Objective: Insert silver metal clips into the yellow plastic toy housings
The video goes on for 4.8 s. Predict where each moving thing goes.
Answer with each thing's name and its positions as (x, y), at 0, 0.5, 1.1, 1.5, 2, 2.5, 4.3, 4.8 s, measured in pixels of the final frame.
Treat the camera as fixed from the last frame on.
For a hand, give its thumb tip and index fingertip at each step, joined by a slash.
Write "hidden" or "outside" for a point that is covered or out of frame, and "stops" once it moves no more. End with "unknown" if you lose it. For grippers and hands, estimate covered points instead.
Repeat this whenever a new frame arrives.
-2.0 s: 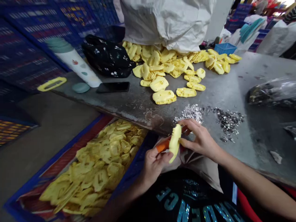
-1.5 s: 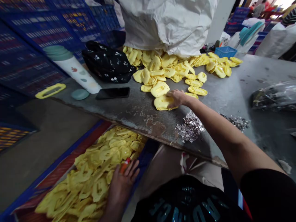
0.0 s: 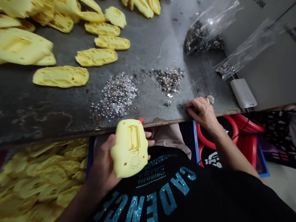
yellow plastic toy housing: (130, 148) (137, 146) (139, 146) (128, 157) (83, 186) (85, 185) (104, 169) (28, 167)
small silver metal clip: hidden hidden (189, 104) (158, 124) (138, 133) (140, 133) hidden hidden
left hand: (116, 133)/(139, 125) (121, 132)/(144, 126) (121, 133)/(144, 127) (131, 131)/(154, 131) (123, 136)/(150, 140) (122, 136)/(149, 135) unknown
right hand: (188, 108)/(187, 109) (183, 104)/(181, 105) (189, 104)/(190, 105) (164, 126)/(163, 127) (145, 136)/(140, 138) (147, 139)/(142, 135) (140, 141)/(142, 130) (139, 109)/(140, 109)

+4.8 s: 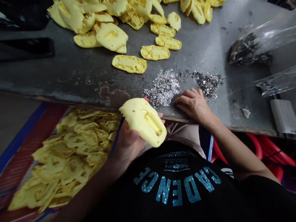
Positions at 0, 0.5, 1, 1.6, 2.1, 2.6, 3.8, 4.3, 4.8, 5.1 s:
yellow plastic toy housing: (144, 121) (164, 135) (173, 145) (175, 142) (175, 138) (174, 131) (160, 121) (170, 138) (174, 137) (172, 135)
small silver metal clip: hidden (178, 120) (177, 129) (178, 130) hidden hidden hidden hidden hidden hidden
small silver metal clip: hidden hidden hidden hidden hidden hidden (180, 105) (180, 128) stops
left hand: (140, 128)/(147, 104) (153, 118)/(175, 123) (166, 125)/(184, 133) (166, 125)/(183, 125) (169, 129)/(175, 118) (167, 135)/(171, 129) (144, 112)/(169, 112) (157, 125)/(179, 127) (163, 126)/(182, 120) (159, 124)/(179, 124)
right hand: (177, 103)/(177, 103) (180, 118)/(181, 119) (181, 128)/(179, 129) (181, 126)/(179, 128) (177, 131)/(172, 117) (177, 127)/(175, 111) (181, 107)/(182, 107) (184, 133)/(181, 132) (186, 136)/(182, 133) (187, 133)/(180, 131)

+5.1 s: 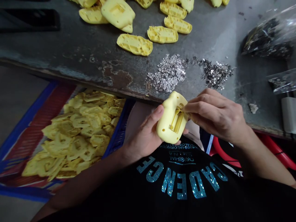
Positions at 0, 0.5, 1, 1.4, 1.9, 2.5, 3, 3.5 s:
yellow plastic toy housing: (173, 118) (175, 117) (146, 107) hidden hidden hidden hidden hidden
yellow plastic toy housing: (135, 44) (135, 44) (135, 44) (134, 44) (149, 86) (164, 119) (164, 123) (172, 123)
left hand: (160, 103)/(180, 109) (174, 126)/(174, 100) unknown
right hand: (188, 116)/(181, 114) (177, 115)/(175, 92) (152, 102)/(144, 80) (144, 58)/(142, 48) (169, 97)/(162, 97) (216, 105)/(212, 106) (210, 103)/(206, 106) (207, 108)/(207, 109)

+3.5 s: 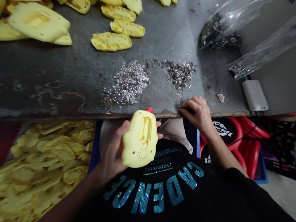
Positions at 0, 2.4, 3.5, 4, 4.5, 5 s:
yellow plastic toy housing: (140, 139) (139, 153) hidden (108, 126) (115, 130) (116, 130)
left hand: (129, 117)/(152, 118) (136, 147)/(147, 126) unknown
right hand: (181, 109)/(182, 109) (153, 133)/(150, 124) (149, 89)/(144, 87) (170, 96)/(167, 96) (162, 95)/(160, 97) (160, 98)/(159, 100)

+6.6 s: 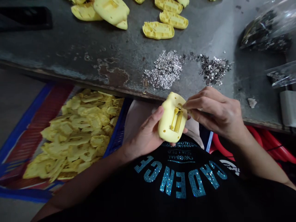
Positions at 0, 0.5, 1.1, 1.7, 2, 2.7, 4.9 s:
yellow plastic toy housing: (173, 118) (174, 117) (165, 103) (152, 99) (155, 101) (152, 104) hidden
left hand: (164, 104)/(182, 106) (173, 123)/(173, 103) (157, 106)/(159, 98) (140, 93)/(159, 92) (145, 95)/(161, 93) (145, 100)/(157, 95) unknown
right hand: (187, 114)/(181, 113) (177, 114)/(176, 96) (186, 82)/(181, 76) (201, 91)/(198, 92) (188, 92)/(186, 92) (185, 96)/(185, 98) (190, 108)/(188, 111)

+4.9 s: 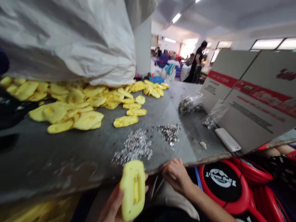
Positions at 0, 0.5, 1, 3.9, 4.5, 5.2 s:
yellow plastic toy housing: (126, 121) (126, 121) (126, 121) outside (139, 198) (141, 197)
small silver metal clip: hidden hidden hidden hidden (173, 147) (174, 153)
right hand: (163, 173)/(164, 175) (153, 179)/(148, 182) (147, 180)/(150, 179) (138, 217)/(130, 220) (174, 149)/(172, 148) (174, 154)/(173, 154)

